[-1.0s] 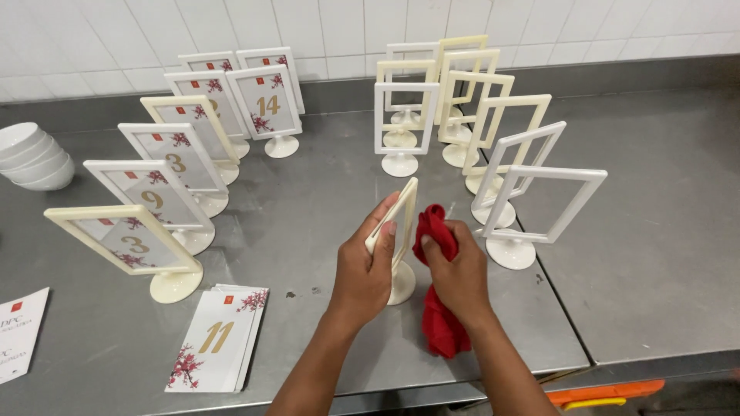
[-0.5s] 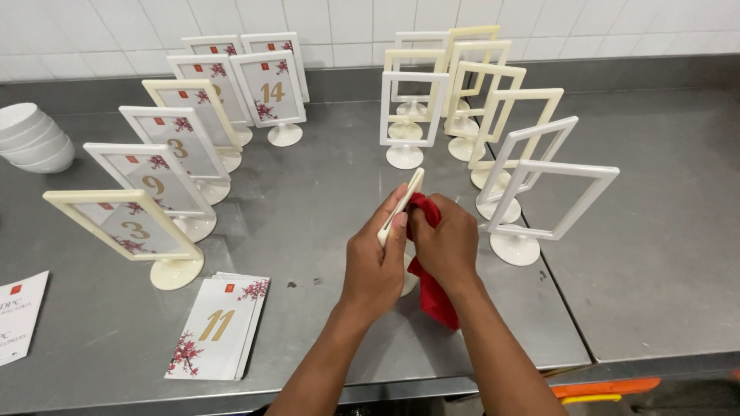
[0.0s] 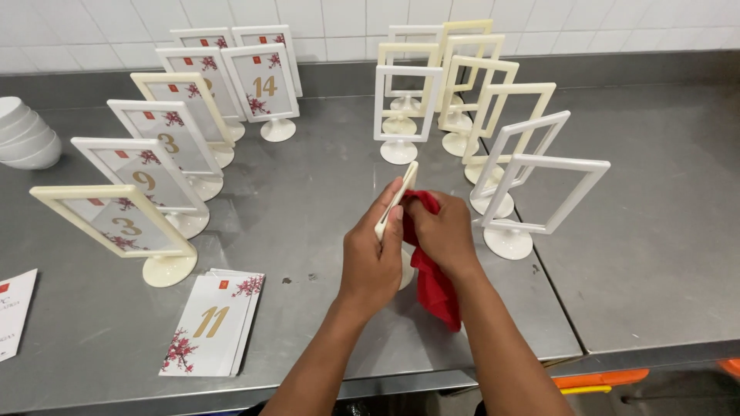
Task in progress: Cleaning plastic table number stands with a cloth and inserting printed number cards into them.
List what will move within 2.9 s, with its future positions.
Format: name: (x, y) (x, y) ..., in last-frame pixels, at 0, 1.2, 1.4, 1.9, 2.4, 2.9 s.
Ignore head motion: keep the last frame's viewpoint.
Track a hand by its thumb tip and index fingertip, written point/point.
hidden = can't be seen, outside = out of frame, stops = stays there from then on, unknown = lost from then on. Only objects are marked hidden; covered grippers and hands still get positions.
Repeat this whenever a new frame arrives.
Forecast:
red cloth: (431, 277) (477, 324) (478, 330) (420, 338) stops
right hand: (412, 207)/(414, 224) (412, 287)/(405, 277) (408, 301)/(393, 288) (389, 269)/(382, 278) (388, 269)/(389, 281) (390, 277)/(402, 291)

